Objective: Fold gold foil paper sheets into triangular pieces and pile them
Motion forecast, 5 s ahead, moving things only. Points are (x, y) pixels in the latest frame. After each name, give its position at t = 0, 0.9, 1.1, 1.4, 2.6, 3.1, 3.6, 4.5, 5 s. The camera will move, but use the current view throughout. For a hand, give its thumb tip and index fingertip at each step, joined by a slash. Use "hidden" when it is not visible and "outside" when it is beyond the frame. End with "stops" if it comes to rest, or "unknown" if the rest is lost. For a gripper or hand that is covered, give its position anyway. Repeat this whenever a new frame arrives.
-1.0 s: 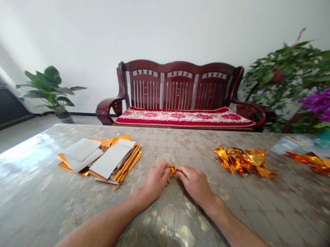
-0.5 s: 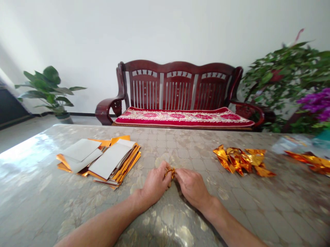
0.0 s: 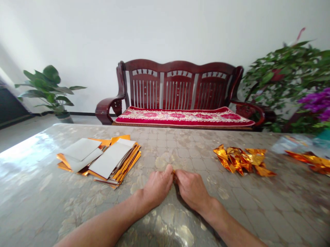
folded gold foil piece: (174, 176) (175, 171) (175, 171) (175, 171) (174, 176) (173, 170) (173, 168) (174, 172) (173, 172)
left hand: (171, 175)/(171, 178) (166, 178)/(173, 174) (169, 175)/(171, 176) (172, 176)/(172, 177) (167, 179)/(170, 180) (167, 174)/(168, 177) (172, 170)/(173, 169) (168, 172)/(177, 169) (167, 172)/(176, 170)
right hand: (179, 177)/(177, 182) (180, 172)/(176, 175) (179, 171)/(176, 174) (180, 171)/(177, 175) (178, 176)/(176, 182) (178, 173)/(174, 175) (179, 171)/(174, 170) (178, 171)/(173, 167) (180, 171)/(173, 167)

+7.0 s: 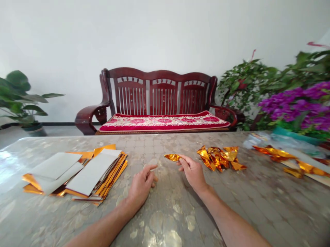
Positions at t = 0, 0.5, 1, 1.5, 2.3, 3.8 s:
folded gold foil piece: (173, 158) (209, 148) stops
gold foil sheet with white back: (93, 174) (93, 174) (93, 174) (93, 174) (96, 172) (140, 171)
left hand: (154, 172)/(157, 167) (153, 172)/(157, 170) (152, 174)/(158, 170) (121, 155)/(124, 153) (104, 163)/(106, 164) (145, 172)/(147, 174)
right hand: (181, 158)/(178, 155) (217, 151)/(215, 147) (230, 154)/(230, 154) (201, 158)/(198, 155) (189, 163)/(187, 162) (189, 162)/(185, 164)

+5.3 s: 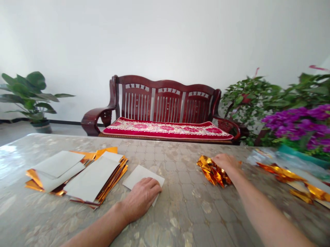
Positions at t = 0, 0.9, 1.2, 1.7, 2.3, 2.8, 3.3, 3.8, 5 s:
folded gold foil piece: (210, 161) (205, 145) (167, 168) (154, 179) (153, 176) (156, 175) (156, 178) stops
left hand: (159, 193)/(160, 195) (158, 190)/(162, 191) (156, 176)/(157, 167) (156, 176)/(153, 167) (155, 175)/(150, 168) (146, 168)/(152, 169) (151, 171)/(151, 175) (150, 172)/(148, 177) (150, 180)/(155, 177)
right hand: (214, 159)/(215, 161) (206, 147)/(207, 151) (170, 168)/(174, 172) (157, 176)/(159, 181) (160, 181)/(159, 178) (165, 178)/(165, 178) (165, 179)/(165, 180) (167, 180)/(165, 173) (169, 181)/(162, 170)

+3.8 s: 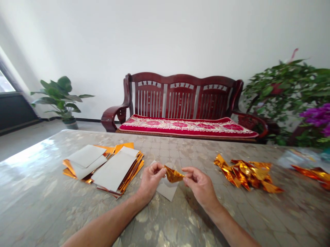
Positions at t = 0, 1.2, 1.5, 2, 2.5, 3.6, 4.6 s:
gold foil sheet with white back: (162, 183) (162, 183) (162, 183) (162, 183) (162, 183) (165, 181) (170, 173)
left hand: (167, 169)/(165, 174) (167, 176)/(172, 173) (168, 176)/(173, 176) (166, 174)/(173, 173) (167, 172)/(170, 166) (158, 173)/(163, 166) (165, 179)/(172, 174)
right hand: (184, 178)/(182, 171) (186, 179)/(178, 167) (183, 180)/(175, 171) (185, 179)/(178, 171) (187, 177)/(181, 170) (202, 169)/(197, 167) (185, 183)/(178, 179)

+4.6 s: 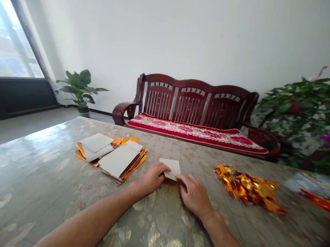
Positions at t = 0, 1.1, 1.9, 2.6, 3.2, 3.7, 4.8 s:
gold foil sheet with white back: (170, 169) (176, 171) stops
left hand: (164, 176)/(171, 173) (167, 175)/(167, 180) (168, 175)/(164, 177) (168, 175)/(163, 178) (166, 175)/(164, 178) (165, 175)/(165, 174) (169, 177)/(170, 172)
right hand: (183, 184)/(176, 179) (182, 180)/(182, 186) (188, 183)/(187, 186) (185, 182)/(187, 188) (184, 181)/(188, 187) stops

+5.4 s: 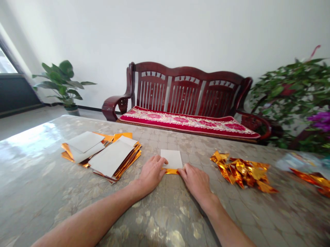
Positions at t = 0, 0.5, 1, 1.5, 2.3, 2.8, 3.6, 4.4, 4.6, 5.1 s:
gold foil sheet with white back: (171, 162) (171, 162) (171, 162) (163, 161) (185, 165) (175, 159) (175, 164) stops
left hand: (164, 169)/(167, 165) (169, 178)/(171, 178) (165, 181)/(167, 180) (166, 185)/(168, 181) (177, 175)/(183, 161) (171, 166)/(173, 167) (167, 170)/(165, 174) (167, 168)/(161, 170) (167, 168)/(162, 170) (168, 167)/(162, 167)
right hand: (181, 169)/(185, 173) (181, 169)/(181, 168) (184, 176)/(181, 178) (192, 172)/(186, 168) (186, 165)/(186, 154) (183, 168)/(180, 167) (182, 170)/(181, 177) (184, 172)/(184, 176) stops

